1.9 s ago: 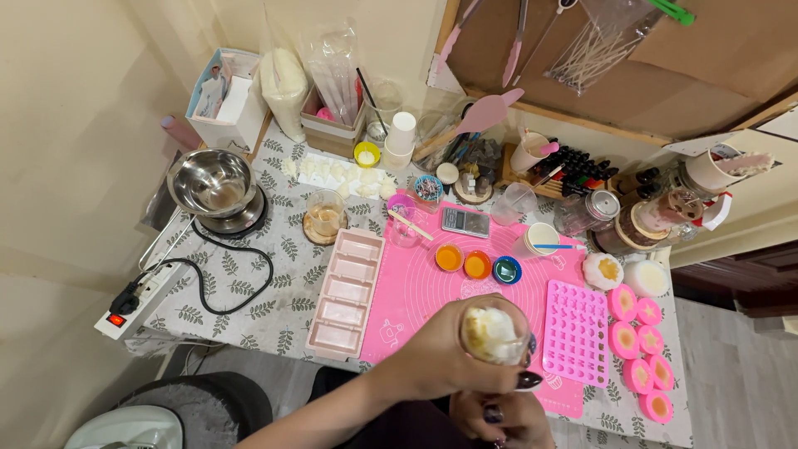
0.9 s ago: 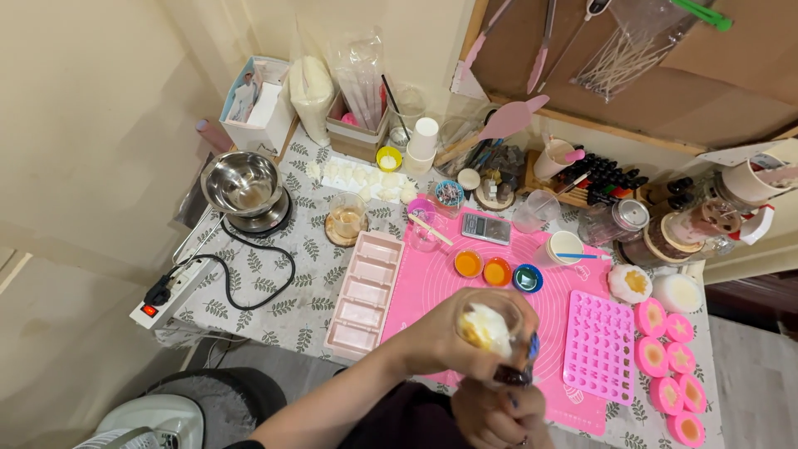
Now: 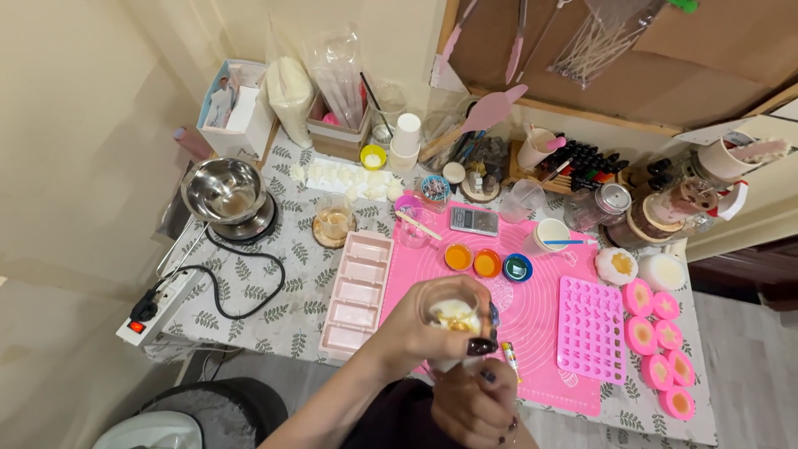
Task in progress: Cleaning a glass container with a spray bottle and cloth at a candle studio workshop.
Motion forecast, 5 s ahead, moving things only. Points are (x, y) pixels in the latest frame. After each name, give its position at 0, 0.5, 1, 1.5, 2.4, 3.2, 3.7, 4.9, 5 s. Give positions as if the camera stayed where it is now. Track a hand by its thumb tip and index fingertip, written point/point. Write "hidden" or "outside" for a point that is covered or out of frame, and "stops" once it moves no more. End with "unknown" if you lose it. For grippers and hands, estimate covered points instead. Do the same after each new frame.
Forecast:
small clear glass container: (454, 317) (454, 319) (459, 311) (492, 317) (777, 391) outside (753, 382) (741, 343) (736, 356)
crumpled white tissue with heavy yellow stains: (456, 322) (454, 331) (458, 322) (598, 386) outside (762, 401) (718, 397) outside outside
left hand: (468, 341)/(483, 311) (445, 322)/(476, 298) (451, 298)/(467, 279) (473, 278)/(507, 304) (762, 350)/(765, 350) outside (791, 414)/(746, 361) (722, 308)/(763, 336) (724, 320)/(746, 347)
right hand: (483, 373)/(482, 401) (510, 341)/(453, 355) (473, 335)/(467, 372) (595, 402)/(586, 383) outside outside/(767, 431) (776, 430)/(729, 408) outside outside

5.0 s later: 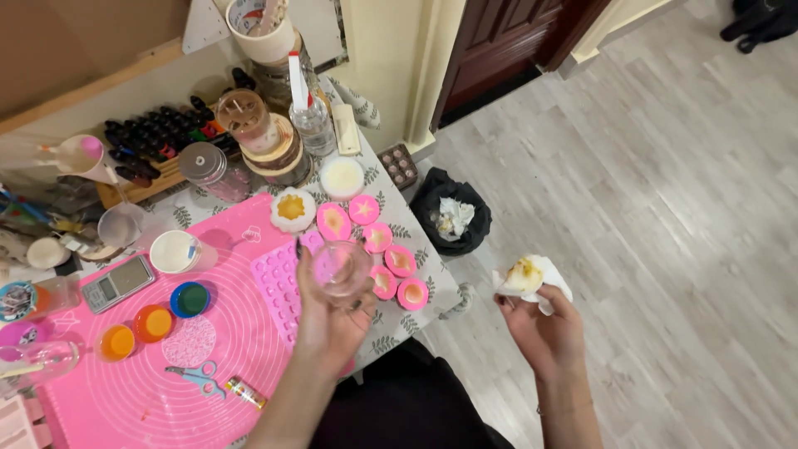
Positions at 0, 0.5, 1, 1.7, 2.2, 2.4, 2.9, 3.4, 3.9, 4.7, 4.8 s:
small clear glass container: (340, 271) (357, 272) (291, 281) outside outside outside outside outside outside outside outside
crumpled white tissue with heavy yellow stains: (531, 278) (541, 237) (461, 204) hidden hidden hidden hidden hidden hidden hidden hidden
left hand: (300, 250)/(354, 248) (306, 255)/(351, 250) (236, 278)/(293, 268) outside outside outside outside outside outside outside outside
right hand: (541, 286)/(531, 264) (540, 243)/(534, 225) (484, 249)/(491, 247) (279, 288)/(283, 273) outside outside outside outside outside outside outside

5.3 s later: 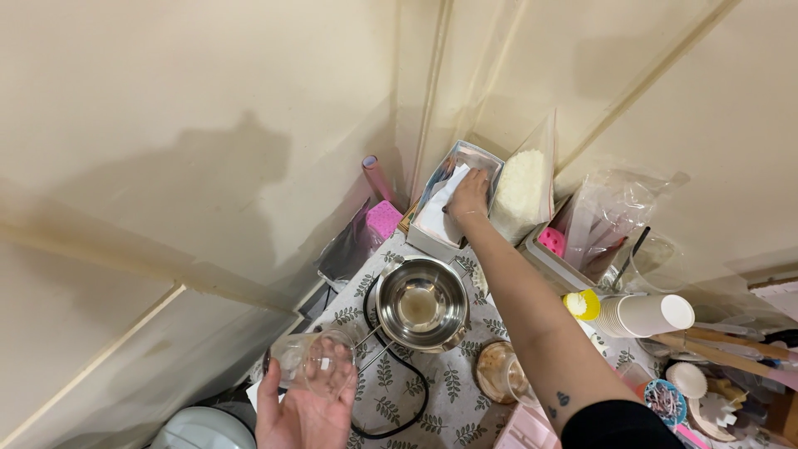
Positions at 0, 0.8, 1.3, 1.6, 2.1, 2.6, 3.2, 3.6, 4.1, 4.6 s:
small clear glass container: (312, 359) (308, 363) (302, 373) (317, 367) outside outside outside outside outside outside
white tissue: (443, 202) (440, 202) (446, 203) (469, 176) outside outside hidden hidden hidden outside
left hand: (271, 361)/(318, 336) (267, 364)/(316, 340) (263, 372)/(309, 349) (274, 363)/(324, 340) (381, 416)/(432, 380) outside outside outside outside outside
right hand: (448, 207)/(473, 173) (449, 203)/(474, 173) (466, 169)/(474, 161) (534, 128)/(540, 125) outside outside outside outside outside outside

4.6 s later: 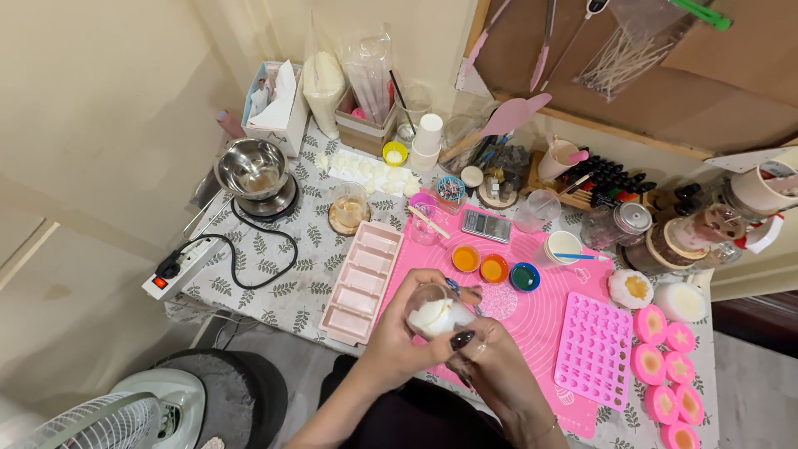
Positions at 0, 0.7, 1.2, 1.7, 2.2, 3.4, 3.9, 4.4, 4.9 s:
small clear glass container: (435, 314) (454, 326) (457, 325) (474, 323) (477, 337) (510, 318) (520, 343) (500, 344) (478, 317)
white tissue: (436, 318) (452, 328) (460, 326) (478, 328) (482, 341) (508, 317) (505, 330) (501, 344) (483, 315)
left hand: (455, 340)/(447, 288) (478, 365)/(478, 312) (474, 364)/(481, 309) (516, 359)/(503, 321) (493, 390)/(504, 342) (522, 367)/(512, 261) (556, 397)/(550, 348) (514, 398)/(527, 356) (467, 350)/(515, 305)
right hand: (459, 340)/(451, 342) (503, 387)/(474, 401) (502, 353)/(478, 374) (507, 400)/(472, 394) (511, 370)/(518, 423) (536, 365)/(515, 406) unknown

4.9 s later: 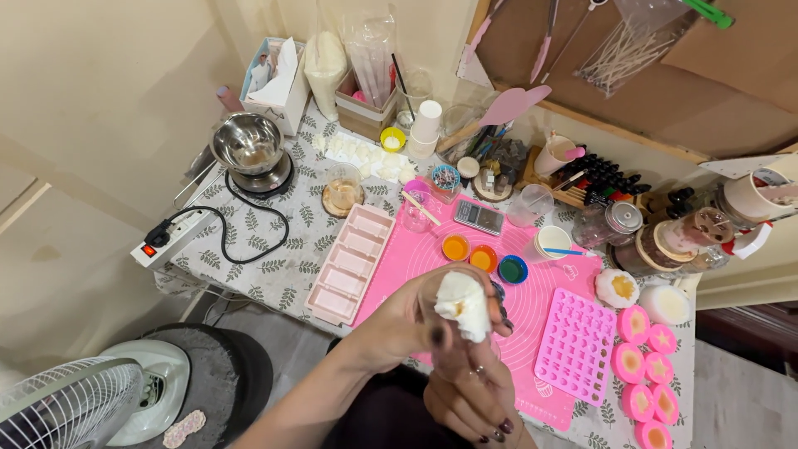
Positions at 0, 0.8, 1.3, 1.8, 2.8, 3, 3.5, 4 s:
small clear glass container: (454, 303) (451, 291) (421, 254) (430, 265) (478, 307) (477, 304) (492, 310) (513, 318)
white tissue: (463, 304) (450, 293) (507, 317) (510, 320) (466, 302) (457, 293) (472, 299) (495, 309)
left hand: (438, 333)/(493, 294) (409, 253)/(474, 274) (377, 224)/(436, 238) (393, 238)/(443, 252) (463, 310)/(495, 285) (454, 308)/(491, 282) (486, 324)/(508, 289) (489, 325)/(507, 265)
right hand: (482, 331)/(439, 331) (456, 323)/(468, 370) (517, 343)/(499, 319) (524, 333)/(521, 302) (473, 401)/(455, 314) (456, 391)/(459, 319) (454, 388)/(465, 321) (522, 347)/(485, 310)

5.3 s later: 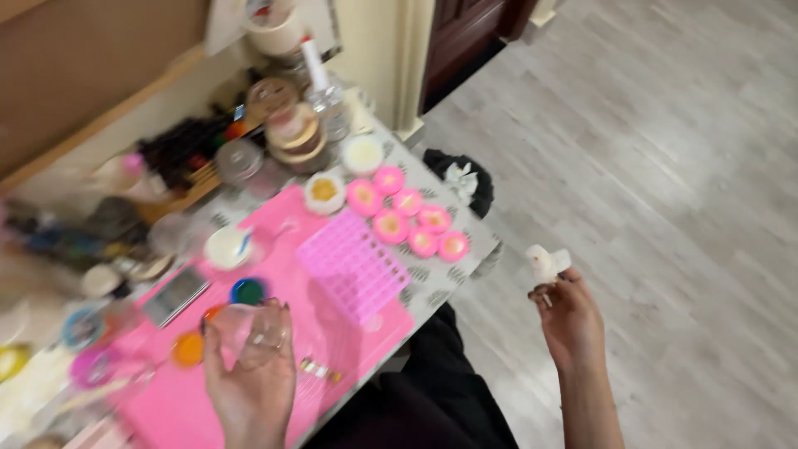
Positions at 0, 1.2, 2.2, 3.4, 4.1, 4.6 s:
small clear glass container: (253, 333) (327, 284) outside outside outside outside
white tissue: (546, 263) (460, 192) hidden hidden hidden hidden
left hand: (204, 328)/(248, 307) (296, 297)/(329, 267) outside outside outside outside
right hand: (559, 281)/(555, 265) (465, 221)/(460, 222) outside outside outside outside

